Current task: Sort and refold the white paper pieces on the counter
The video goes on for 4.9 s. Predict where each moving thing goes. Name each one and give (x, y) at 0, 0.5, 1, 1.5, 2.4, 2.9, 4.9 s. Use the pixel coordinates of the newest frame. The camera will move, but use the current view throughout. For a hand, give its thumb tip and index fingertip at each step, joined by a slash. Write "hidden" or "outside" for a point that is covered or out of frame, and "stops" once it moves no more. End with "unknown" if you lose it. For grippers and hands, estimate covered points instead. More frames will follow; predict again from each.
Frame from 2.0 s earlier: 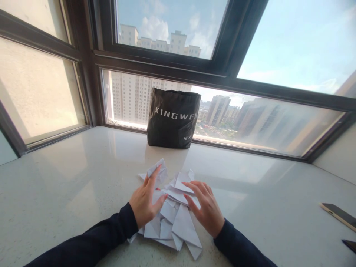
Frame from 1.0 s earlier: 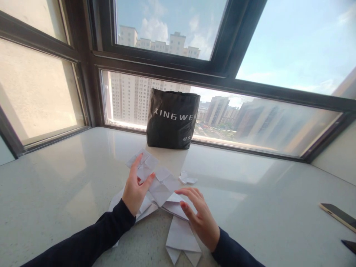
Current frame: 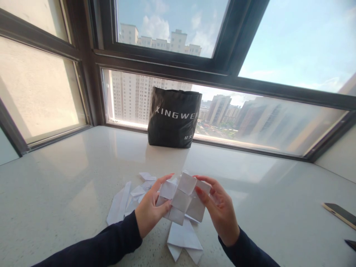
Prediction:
square folded white paper: (170, 200) (173, 207) (172, 204) (174, 208) (174, 209) (175, 211) hidden
square folded white paper with flap: (190, 197) (183, 204) (184, 201) (183, 205) (186, 206) (183, 210) hidden
creased square white origami: hidden hidden hidden hidden (145, 200) (145, 200) (138, 196)
left hand: (179, 202)/(172, 178) (174, 232)/(177, 182) (174, 224)/(174, 179) (175, 208)/(175, 179) (174, 197)/(175, 182) (181, 210)/(178, 184) unknown
right hand: (197, 190)/(195, 181) (187, 196)/(182, 188) (190, 193)/(186, 184) (186, 198)/(180, 190) (191, 193)/(183, 189) (186, 199)/(178, 192) (139, 203)/(142, 191)

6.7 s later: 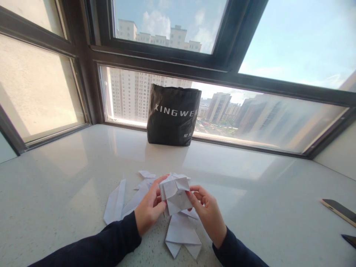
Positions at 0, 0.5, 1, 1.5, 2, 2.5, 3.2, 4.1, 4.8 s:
square folded white paper: (165, 194) (166, 192) (164, 186) hidden hidden hidden hidden hidden (183, 189)
square folded white paper with flap: (171, 199) hidden hidden hidden hidden hidden hidden hidden (185, 189)
creased square white origami: (177, 195) (176, 197) (175, 194) (175, 196) (175, 196) (176, 202) (177, 204) (175, 205) (185, 188)
left hand: (172, 203)/(169, 178) (171, 195)/(170, 181) (168, 190)/(167, 180) (167, 192)/(174, 184) (170, 194)/(176, 188) (173, 203)/(181, 197) (176, 206)/(182, 195) (175, 200)/(178, 195) (172, 199)/(166, 176)
right hand: (187, 192)/(185, 193) (185, 195)/(183, 198) (190, 194)/(186, 185) (185, 202)/(177, 192) (182, 204)/(177, 196) (181, 200)/(185, 182) (183, 199)/(184, 180) (182, 203)/(183, 183) (191, 188)/(189, 174)

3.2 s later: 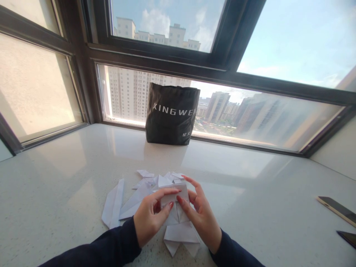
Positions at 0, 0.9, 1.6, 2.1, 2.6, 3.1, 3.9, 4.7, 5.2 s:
square folded white paper: hidden hidden (181, 188) (208, 176) stops
square folded white paper with flap: hidden hidden (183, 188) (208, 176) (205, 175) (206, 175) hidden hidden hidden
creased square white origami: (175, 203) (173, 204) (183, 188) (208, 175) stops
small pointed white origami: (178, 176) (178, 176) (178, 176) (178, 176) (178, 176) (178, 176) (179, 175) (177, 205) (180, 222)
left hand: (174, 205)/(180, 194) (173, 199)/(177, 195) (171, 198)/(164, 175) (176, 241)/(186, 253) (177, 241)/(187, 254) (179, 240)/(188, 252) (177, 234)/(186, 241) (178, 208)/(173, 209) (184, 226)/(177, 222)
right hand: (181, 198)/(183, 179) (181, 202)/(181, 182) (189, 187)/(188, 173) (211, 174)/(212, 162) (211, 175)/(210, 163) (214, 171)/(212, 163) (188, 178)/(183, 179) (189, 191)/(174, 184) (166, 186)/(165, 179)

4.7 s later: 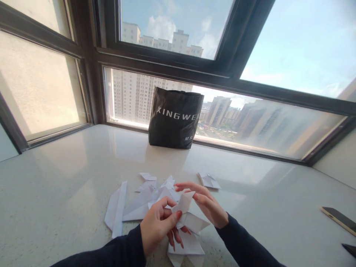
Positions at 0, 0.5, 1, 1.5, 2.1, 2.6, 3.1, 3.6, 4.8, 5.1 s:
small pointed white origami: (188, 211) (191, 227) (196, 228) (186, 208) (189, 215) (190, 211) (192, 233) (189, 235) (173, 191) (177, 193)
small pointed white origami: (169, 185) (173, 184) (181, 190) (185, 197) (187, 207) (188, 205) (189, 225) (188, 228) (174, 190) (176, 192)
small pointed white origami: (148, 178) (148, 178) (148, 178) (148, 178) (148, 178) (148, 178) (148, 178) (157, 165) (180, 191) (177, 192)
left hand: (184, 213)/(177, 214) (188, 232)/(180, 227) (193, 230)/(192, 230) (183, 210)/(183, 202) (189, 220)/(189, 211) (184, 213)/(185, 210) (191, 230)/(196, 244) (190, 233)/(196, 247) (170, 194)/(174, 195) (170, 196)/(175, 196)
right hand: (194, 196)/(178, 189) (170, 190)/(169, 183) (186, 185)/(185, 188) (187, 203)/(187, 203) (183, 209)/(182, 207) (183, 197)/(189, 203) (170, 181)/(170, 182) (158, 169)/(164, 169) (178, 197)/(175, 198) (175, 200)/(173, 200)

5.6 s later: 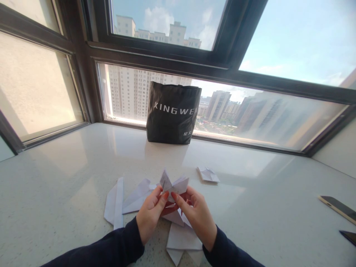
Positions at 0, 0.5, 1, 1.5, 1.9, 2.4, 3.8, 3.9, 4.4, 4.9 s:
small pointed white origami: (172, 187) (178, 184) (203, 185) (216, 191) stops
small pointed white origami: (173, 186) (178, 183) (203, 184) (216, 191) stops
small pointed white origami: (174, 186) (179, 183) (203, 185) (216, 191) stops
white paper airplane: (172, 189) (172, 189) (172, 189) (172, 189) (172, 189) (172, 189) (175, 180) (175, 180) (171, 189) (168, 191)
triangular folded white paper: (136, 198) (136, 198) (136, 198) (136, 198) (136, 198) (136, 198) (136, 198) (136, 198) (143, 174) (143, 179)
left hand: (171, 195)/(175, 191) (171, 197)/(173, 189) (189, 251)/(201, 229) (184, 244)/(199, 233) (184, 244)/(199, 231) (184, 244)/(198, 232) (146, 184)/(146, 170) (143, 190)/(143, 171) (147, 164)/(144, 168) (140, 179)/(141, 165)
right hand: (173, 195)/(173, 195) (183, 185)/(183, 186) (204, 193)/(204, 192) (217, 192)/(218, 193) (216, 191)/(222, 183) (217, 191)/(224, 183) (186, 183)/(184, 175) (186, 183)/(184, 175) (183, 187)/(180, 178) (182, 189)/(179, 178)

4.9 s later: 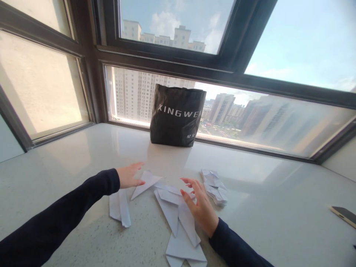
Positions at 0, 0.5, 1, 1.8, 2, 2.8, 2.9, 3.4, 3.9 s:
white paper airplane: (120, 208) (120, 208) (118, 209) (149, 223) (152, 224) (160, 190) (160, 178) (157, 174) (171, 198)
white paper airplane: (171, 194) (171, 194) (178, 187) (164, 217) (160, 223) (163, 188) (162, 176) (160, 170) hidden
white paper airplane: (189, 225) (189, 225) (189, 225) (189, 225) (189, 225) (189, 225) (189, 225) (193, 196) (177, 194)
left hand: (143, 181)/(145, 167) (142, 198)/(143, 190) (123, 208)/(123, 199) (149, 228)/(166, 225) (145, 225)/(157, 229) (161, 193)/(151, 206) (162, 181)/(153, 192) (163, 176)/(157, 186) (182, 193)/(181, 207)
right hand: (186, 193)/(183, 181) (183, 193)/(183, 183) (184, 191)/(184, 189) (162, 224)/(166, 212) (162, 225)/(166, 220) (184, 188)/(184, 192) (185, 191)/(190, 196) (191, 193)/(199, 193) (180, 198)/(181, 200)

